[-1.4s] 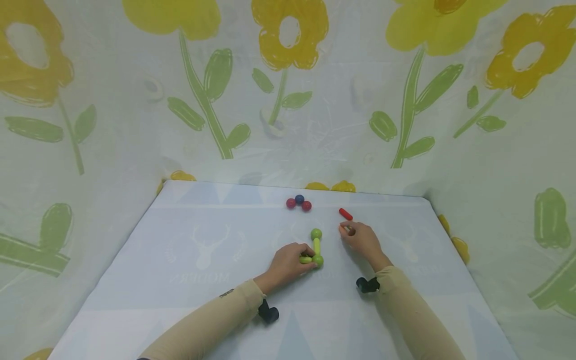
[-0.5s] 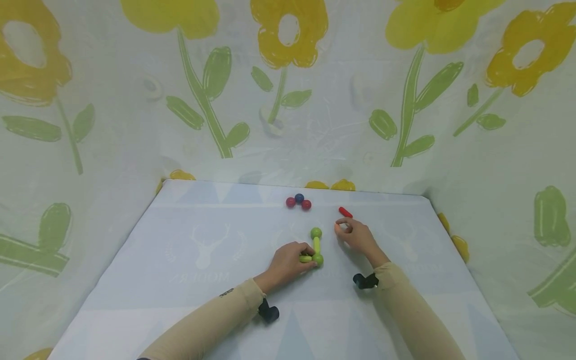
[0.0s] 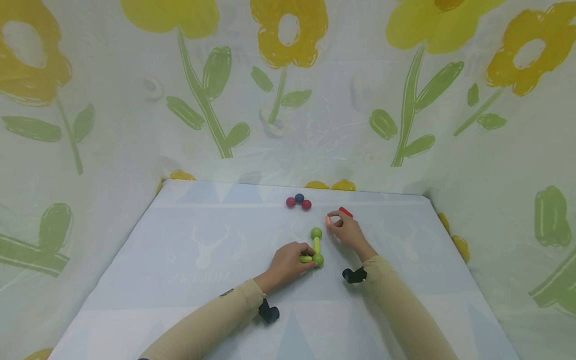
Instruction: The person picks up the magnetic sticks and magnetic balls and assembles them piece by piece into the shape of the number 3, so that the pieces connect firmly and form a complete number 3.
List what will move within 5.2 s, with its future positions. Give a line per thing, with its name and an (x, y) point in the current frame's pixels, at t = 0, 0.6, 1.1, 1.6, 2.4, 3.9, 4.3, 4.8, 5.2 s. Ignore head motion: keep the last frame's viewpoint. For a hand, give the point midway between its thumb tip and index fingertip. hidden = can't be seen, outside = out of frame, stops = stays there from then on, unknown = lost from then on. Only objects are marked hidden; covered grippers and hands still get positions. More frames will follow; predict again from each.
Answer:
orange magnetic stick: (328, 221) (320, 218) (315, 220) stops
right hand: (326, 221) (318, 218) (314, 219) (314, 219) (316, 212) stops

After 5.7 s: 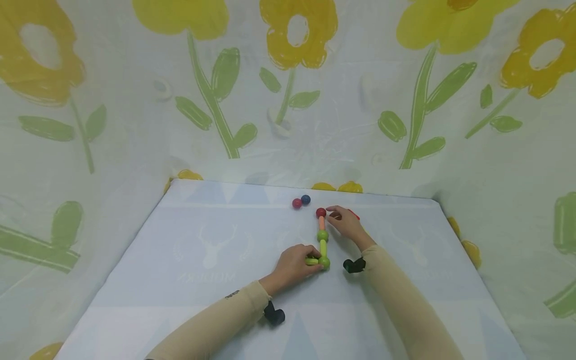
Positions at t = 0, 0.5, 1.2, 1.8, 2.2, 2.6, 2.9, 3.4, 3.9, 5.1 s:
yellow-green magnetic stick: hidden hidden (359, 227) (358, 228) (351, 229) (343, 229) (340, 228) (338, 226) (335, 219) (306, 207)
right hand: (325, 216) (333, 222) (357, 227) (358, 230) (351, 231) (343, 230) (339, 230) (337, 227) (335, 220) (307, 209)

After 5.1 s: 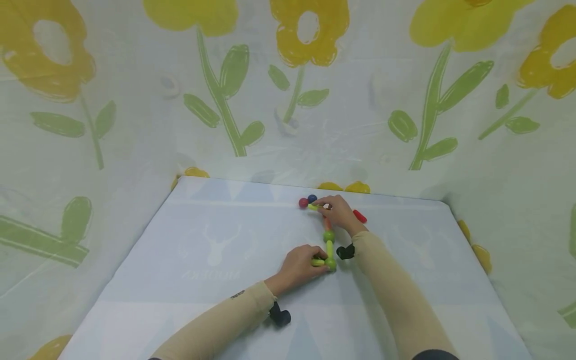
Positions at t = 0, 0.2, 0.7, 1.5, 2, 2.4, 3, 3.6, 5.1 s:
yellow-green magnetic stick: (313, 207) (313, 209) (314, 212) (324, 215) stops
left hand: (327, 265) (327, 266) (327, 265) (327, 266) (328, 267) (332, 268) (337, 270) (339, 271) (298, 206)
right hand: (314, 209) (314, 211) (314, 213) (323, 209) (326, 213) (328, 214) (333, 215) stops

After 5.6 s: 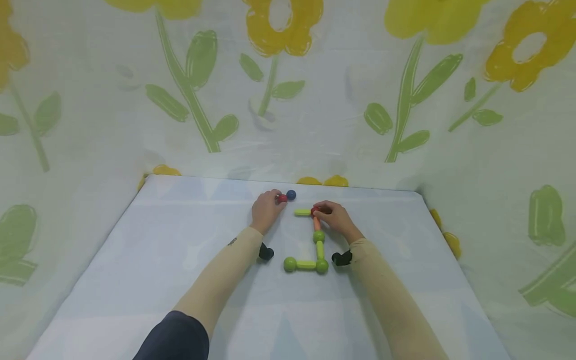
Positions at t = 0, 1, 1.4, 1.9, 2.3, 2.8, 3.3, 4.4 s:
red magnetic ball: (283, 198) (287, 211) stops
red magnetic stick: hidden hidden hidden hidden hidden hidden (339, 209) (335, 221)
left hand: (281, 200) (286, 213) stops
right hand: (312, 211) (313, 211) (313, 211) (313, 210) (314, 210) (319, 209) (338, 209) (338, 225)

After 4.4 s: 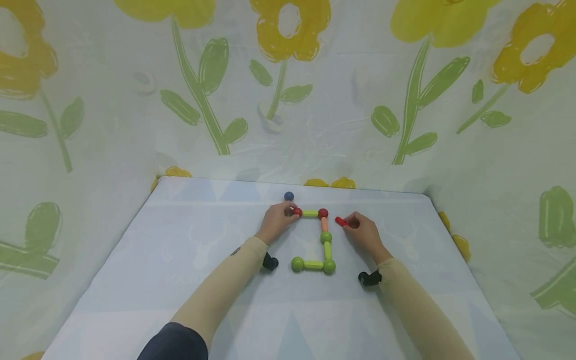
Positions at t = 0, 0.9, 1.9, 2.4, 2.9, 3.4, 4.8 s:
red magnetic stick: (342, 222) (341, 226) (311, 232) (311, 237) stops
left hand: (297, 213) (296, 214) (297, 214) (296, 214) (297, 214) (296, 214) (286, 207)
right hand: (345, 226) (344, 228) (313, 235) (313, 239) (313, 239) (318, 235) (324, 236)

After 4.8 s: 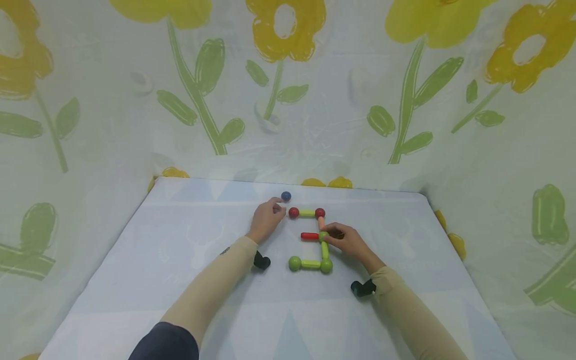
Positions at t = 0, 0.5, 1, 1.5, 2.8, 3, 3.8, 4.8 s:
blue magnetic ball: (286, 196) (286, 196) (286, 195) (285, 197) (283, 222) (286, 226) (296, 235) hidden
left hand: (283, 206) (280, 201) (282, 196) (284, 198) (283, 224) (285, 228) (295, 237) unknown

